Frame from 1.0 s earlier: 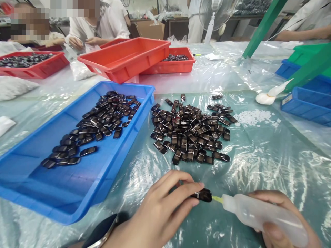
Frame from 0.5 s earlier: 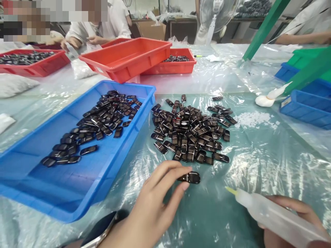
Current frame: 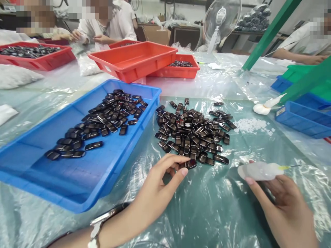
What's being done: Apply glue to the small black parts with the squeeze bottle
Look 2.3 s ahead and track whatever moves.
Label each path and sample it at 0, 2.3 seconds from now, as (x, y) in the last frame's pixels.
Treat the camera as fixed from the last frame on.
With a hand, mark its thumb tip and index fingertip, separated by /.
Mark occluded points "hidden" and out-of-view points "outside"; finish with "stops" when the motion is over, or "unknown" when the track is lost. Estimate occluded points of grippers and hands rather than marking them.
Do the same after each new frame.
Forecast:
left hand: (186, 167)/(191, 162) (163, 172)/(186, 159)

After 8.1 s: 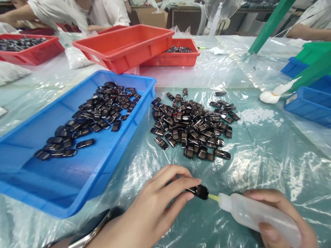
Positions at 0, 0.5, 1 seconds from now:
small glossy black part: (198, 191) (198, 190) (178, 160)
left hand: (188, 190)/(204, 185) (187, 191)/(204, 185) (172, 162)/(185, 153)

